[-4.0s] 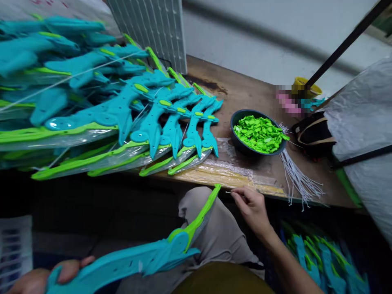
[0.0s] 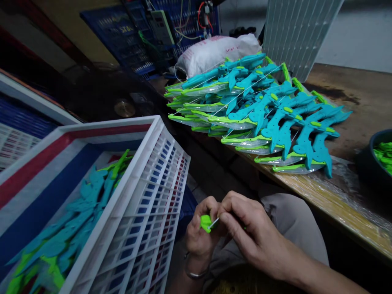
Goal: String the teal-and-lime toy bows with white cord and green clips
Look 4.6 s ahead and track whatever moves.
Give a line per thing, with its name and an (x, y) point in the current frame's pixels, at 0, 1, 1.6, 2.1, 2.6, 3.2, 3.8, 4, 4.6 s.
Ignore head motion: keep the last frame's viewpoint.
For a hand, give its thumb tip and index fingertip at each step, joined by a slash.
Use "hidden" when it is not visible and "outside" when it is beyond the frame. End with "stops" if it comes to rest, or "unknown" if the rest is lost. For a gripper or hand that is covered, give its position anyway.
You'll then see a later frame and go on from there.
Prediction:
teal-and-lime toy bow: (209, 229) (208, 223) (226, 233) (259, 259) (258, 259) (261, 257) (262, 256) (263, 256) (261, 250)
white cord: (214, 222) (211, 221) (301, 231) (255, 206) (342, 249) (385, 264) (357, 250) (362, 251) (335, 238)
left hand: (197, 215)/(208, 224) (196, 211)/(210, 220) (209, 195)/(222, 203) (222, 191)/(229, 188) (229, 195)/(234, 199) (238, 192)/(241, 198) stops
right hand: (222, 216)/(225, 230) (224, 221)/(218, 231) (220, 210)/(216, 204) (247, 170)/(242, 177) (240, 198)/(238, 208) (251, 189)/(248, 198) (243, 197)/(237, 196) (242, 195)/(236, 197) (244, 188)/(244, 194)

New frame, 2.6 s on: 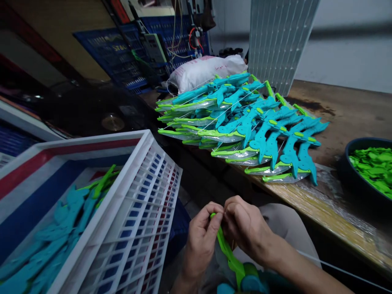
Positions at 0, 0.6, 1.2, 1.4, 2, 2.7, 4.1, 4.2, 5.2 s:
teal-and-lime toy bow: (248, 282) (251, 279) (252, 278) (253, 278) (251, 271) (251, 269) stops
white cord: (325, 263) (354, 277) (336, 263) (339, 264) (317, 252) (313, 250) (310, 247) (309, 246) (319, 253)
left hand: (219, 212)/(224, 215) (227, 209)/(230, 214) (225, 209)/(227, 215) (226, 211)/(228, 213) (226, 209)/(228, 213) (227, 205)/(230, 215) (228, 205)/(232, 211) stops
right hand: (228, 215)/(227, 226) (237, 206)/(234, 216) (232, 214)/(225, 213) (230, 211)/(224, 214) (233, 204)/(233, 210) (231, 208)/(231, 210) (234, 202)/(231, 206) (235, 204)/(231, 207) (228, 204)/(236, 211)

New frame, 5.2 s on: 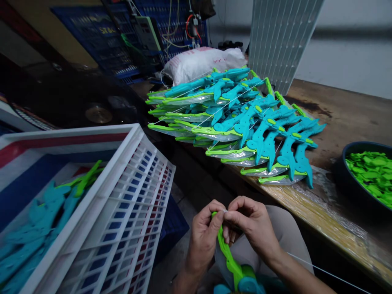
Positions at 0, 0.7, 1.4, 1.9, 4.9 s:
white cord: (318, 269) (340, 283) (332, 277) (322, 266) hidden
left hand: (223, 209)/(226, 219) (231, 213)/(227, 225) (229, 214)/(229, 224) (228, 209)/(229, 223) unknown
right hand: (222, 211)/(230, 218) (238, 221)/(233, 230) (232, 216)/(233, 225) (235, 218)/(230, 220) (289, 255)/(286, 249)

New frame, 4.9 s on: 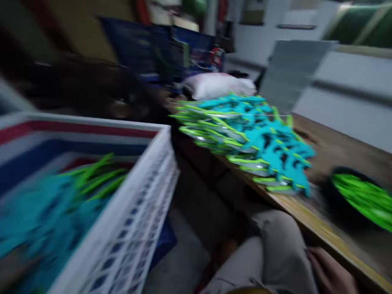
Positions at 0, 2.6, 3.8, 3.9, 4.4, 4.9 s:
teal-and-lime toy bow: hidden (211, 211) (301, 196) (298, 192) (297, 194) (303, 193)
right hand: (299, 244)/(294, 242) (256, 220)/(262, 207) (311, 200)/(302, 201) (307, 200)/(300, 199) (309, 207)/(302, 204) (312, 207)/(308, 201)

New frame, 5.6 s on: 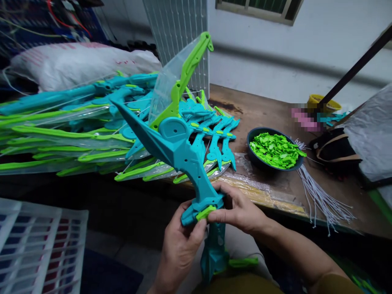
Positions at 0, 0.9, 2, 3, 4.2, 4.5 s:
teal-and-lime toy bow: (208, 200) (212, 201) (211, 175) (166, 216) (182, 231) (183, 230)
small green clip: (206, 212) (209, 211) (207, 180) hidden hidden hidden
left hand: (204, 214)/(199, 204) (209, 211)/(206, 205) (209, 181)/(210, 177) (124, 241)/(171, 191) (186, 242)/(189, 207) (192, 236)/(188, 207)
right hand: (206, 222)/(205, 195) (208, 213)/(209, 200) (204, 180)/(207, 178) (257, 145)/(259, 142) (189, 234)/(187, 240) (188, 232)/(179, 226)

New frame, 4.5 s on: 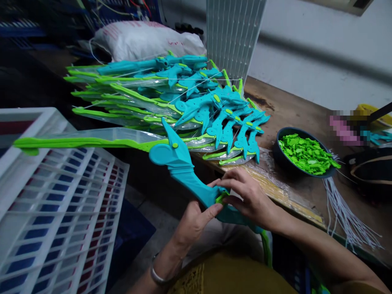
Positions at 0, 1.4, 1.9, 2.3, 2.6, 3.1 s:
teal-and-lime toy bow: (211, 196) hidden hidden hidden (242, 218) (248, 216)
small green clip: hidden hidden hidden hidden (237, 227) (252, 228)
white cord: hidden hidden hidden hidden (331, 188) (295, 220)
right hand: (222, 196)/(216, 189) (291, 192)/(293, 193) (322, 190)/(327, 190) (323, 190)/(329, 190) (324, 191)/(331, 190) (267, 227)/(265, 230)

